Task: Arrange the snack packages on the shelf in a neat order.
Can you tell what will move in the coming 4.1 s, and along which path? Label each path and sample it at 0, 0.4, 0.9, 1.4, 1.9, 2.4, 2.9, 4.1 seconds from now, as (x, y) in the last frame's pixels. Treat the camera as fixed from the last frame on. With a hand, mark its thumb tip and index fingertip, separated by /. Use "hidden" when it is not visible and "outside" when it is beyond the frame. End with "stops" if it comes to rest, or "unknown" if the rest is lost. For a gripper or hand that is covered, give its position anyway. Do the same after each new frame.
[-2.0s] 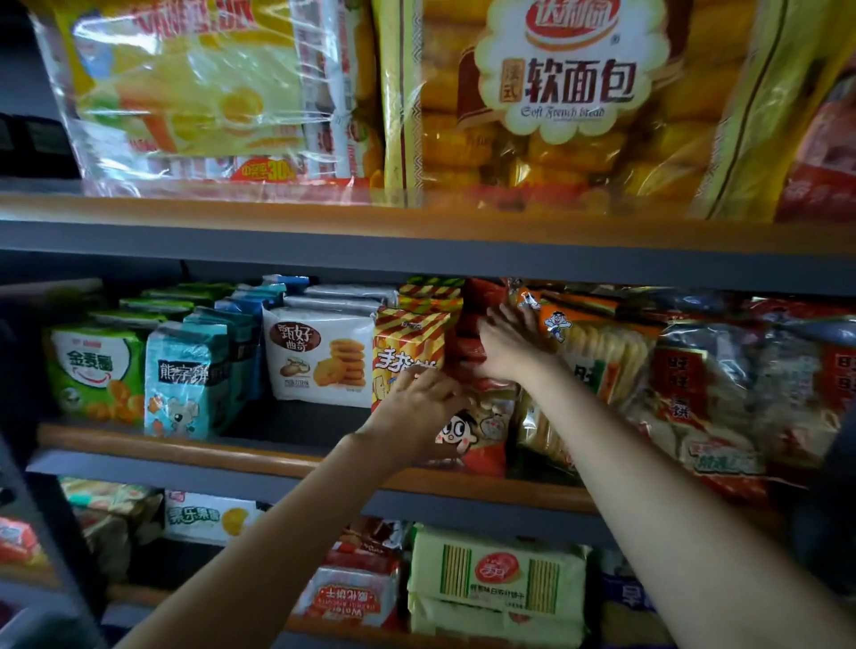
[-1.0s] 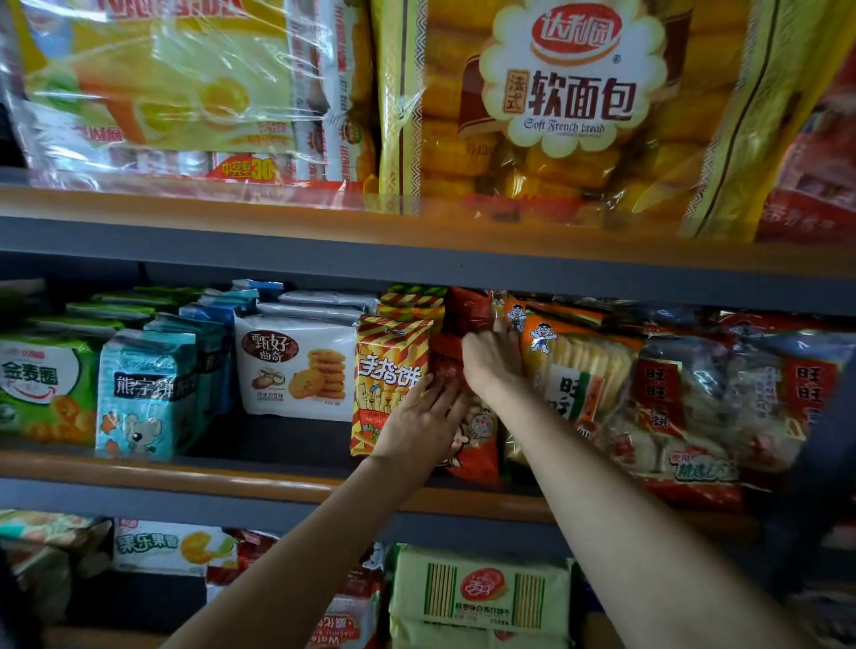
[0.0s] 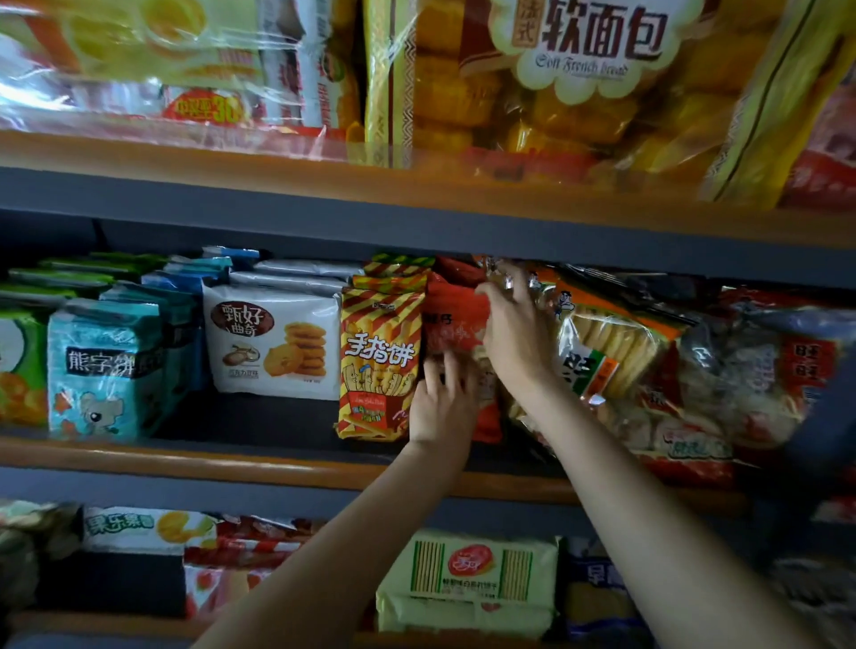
orange rice cracker stick bag: (595, 364) (581, 366) (583, 370) (597, 368) (585, 365) (583, 361) (585, 367) (550, 362)
left hand: (459, 389)/(466, 340) (442, 410)/(461, 360) (433, 423)/(436, 407) (449, 401)/(470, 370) (466, 387)/(489, 352) (458, 383)/(473, 339) (446, 403)/(467, 351) (483, 402)/(468, 363)
right hand: (495, 320)/(480, 289) (486, 424)/(462, 342) (466, 396)/(459, 350) (493, 314)/(488, 281) (466, 303)/(459, 306) (488, 337)/(471, 292) (489, 382)/(472, 344) (554, 378)/(566, 283)

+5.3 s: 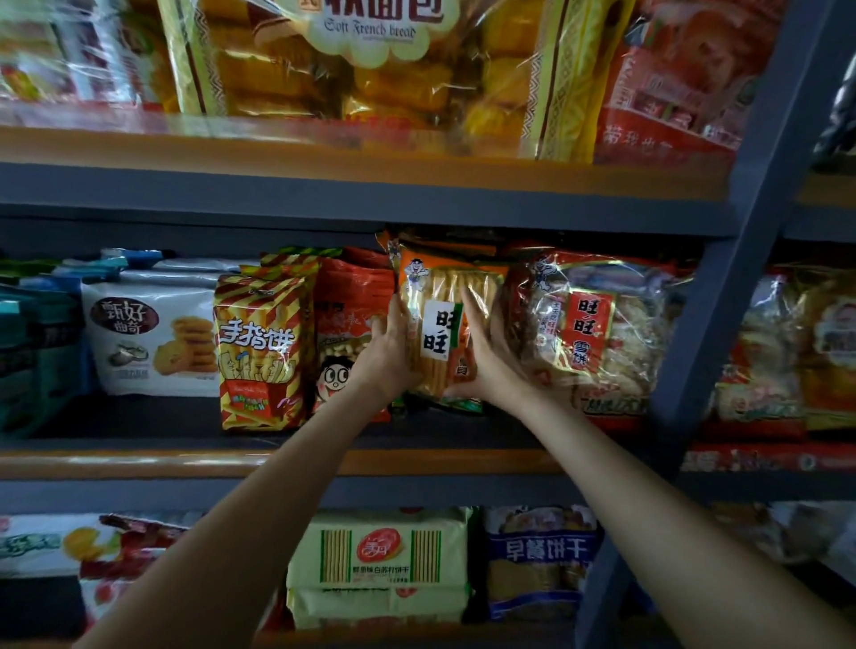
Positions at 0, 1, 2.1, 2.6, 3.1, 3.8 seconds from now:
orange rice cracker stick bag: (449, 329) (439, 333) (426, 332) (450, 331) stops
red and clear round rice cracker bag: (594, 337) (594, 337) (594, 337) (595, 339) (585, 343) (558, 317)
left hand: (424, 377)/(390, 289) (428, 396)/(419, 289) (426, 391)/(432, 294) (599, 389)/(594, 299) (562, 394)/(506, 340) (510, 362)/(502, 305)
right hand: (439, 393)/(461, 282) (439, 406)/(440, 298) (443, 368)/(472, 278) (745, 298)/(735, 258) (591, 387)/(595, 333) (578, 367)/(564, 290)

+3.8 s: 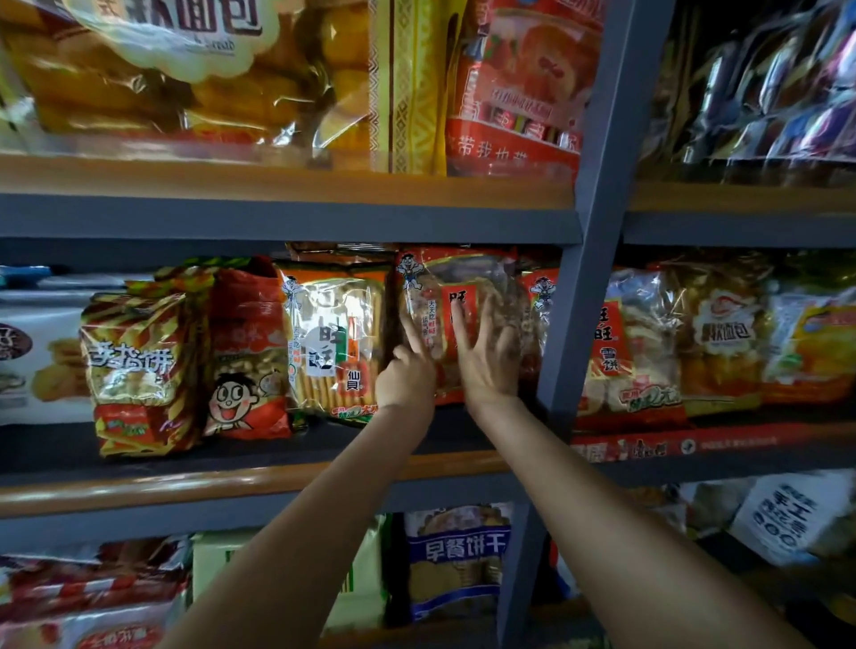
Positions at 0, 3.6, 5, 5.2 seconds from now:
red and clear round rice cracker bag: (457, 321) (471, 334) stops
left hand: (414, 367)/(403, 311) (283, 363)/(253, 315) (242, 413)/(242, 395) (226, 418)/(236, 400)
right hand: (482, 368)/(462, 294) (236, 285)/(255, 301) (221, 369)/(240, 331) (285, 394)/(245, 349)

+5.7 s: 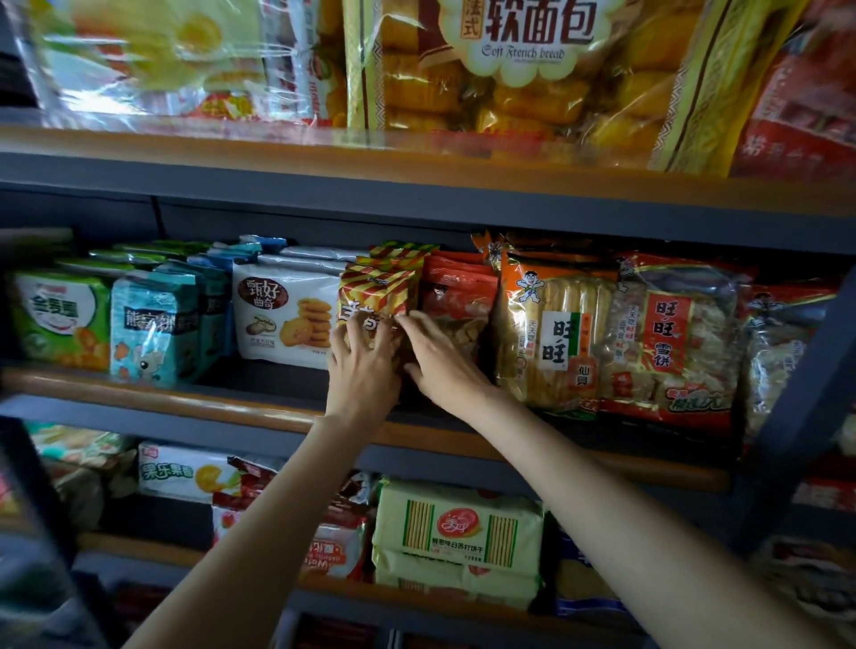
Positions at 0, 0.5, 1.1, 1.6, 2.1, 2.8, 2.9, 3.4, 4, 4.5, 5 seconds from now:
orange rice cracker stick bag: (556, 335) (548, 335) (542, 334) (535, 338) (535, 338) (535, 338) (535, 338) (535, 338) (535, 338) (535, 338) hidden
red and clear round rice cracker bag: (671, 343) (671, 343) (666, 340) (619, 333) stops
red and clear round rice cracker bag: (782, 368) (782, 368) (782, 368) (803, 370) (730, 363) (740, 350) (741, 351) (740, 364) stops
left hand: (384, 367)/(378, 315) (535, 393)/(551, 308) (561, 366)/(547, 317) outside (821, 393)/(756, 337) (784, 402)/(754, 335) (781, 405)/(751, 337) outside outside outside outside
right hand: (411, 358)/(395, 307) (557, 395)/(577, 315) (608, 378)/(607, 325) outside outside outside outside outside outside outside outside

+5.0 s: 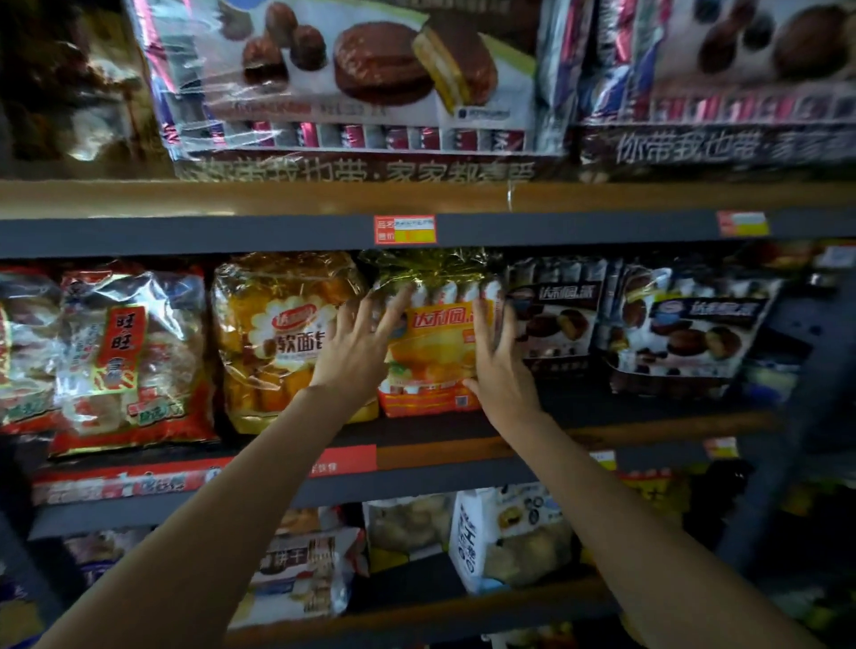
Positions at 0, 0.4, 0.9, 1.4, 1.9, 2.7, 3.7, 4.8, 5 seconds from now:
yellow egg pie bag: (435, 341) (439, 341) (415, 343) stops
brown chocolate pie bag: (555, 318) (558, 318) (559, 317) (581, 339) (596, 338) (603, 334) (611, 335) (652, 309) (652, 309)
brown chocolate pie bag: (685, 332) (685, 332) (685, 332) (685, 332) (680, 332) (688, 327) (711, 329) (687, 331) (653, 339)
left hand: (384, 352)/(406, 275) (465, 351)/(473, 304) (515, 333)/(516, 281) (544, 356)/(534, 278) (624, 299)/(641, 250) (591, 334)/(606, 284) (538, 382)/(539, 377) (689, 333)/(634, 322) (653, 341)/(615, 330)
right hand: (459, 377)/(480, 295) (544, 316)/(558, 276) (579, 281)/(566, 276) (598, 286)/(587, 270) (699, 322)/(668, 276) (671, 321)/(649, 284) (612, 370)/(595, 364) (727, 334)/(736, 278) (683, 339)/(713, 276)

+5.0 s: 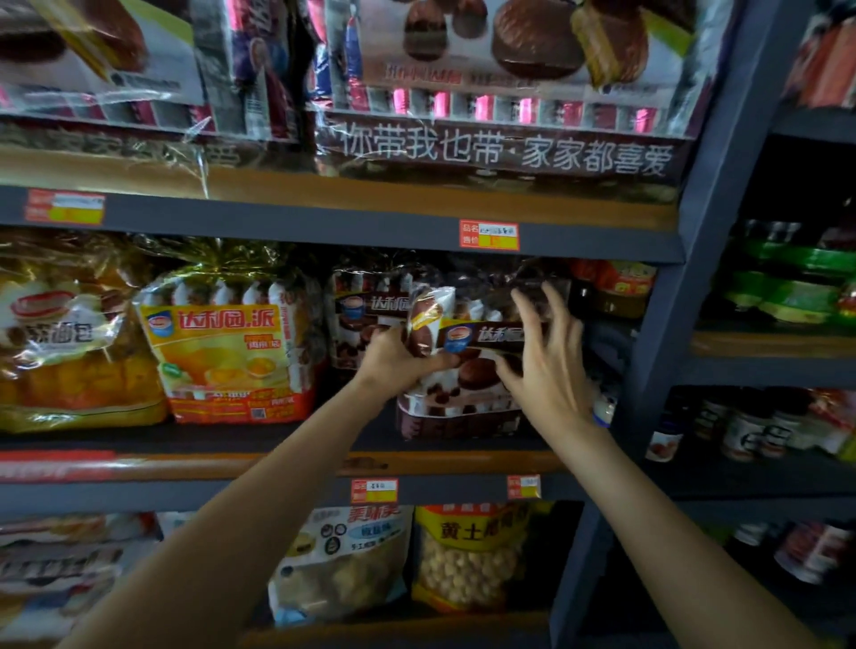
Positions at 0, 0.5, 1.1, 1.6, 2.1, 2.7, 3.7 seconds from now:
small golden soft bread bag: (64, 335) (64, 335) (64, 335) (64, 335) (64, 335) (62, 335) (8, 327)
yellow egg pie bag: (225, 345) (225, 345) (228, 346) (226, 352) (234, 351) (245, 345) (245, 345)
brown chocolate pie bag: (471, 359) (394, 350) (391, 349) (408, 348) stops
left hand: (456, 361)/(432, 346) (322, 411)/(326, 326) (264, 361)/(268, 300) (169, 381)/(143, 303) (165, 369)/(145, 298) outside outside
right hand: (495, 362)/(517, 294) (392, 390)/(412, 302) (374, 381)/(400, 304) (237, 336)/(216, 284) (253, 344)/(232, 285) (45, 291)/(63, 252) outside

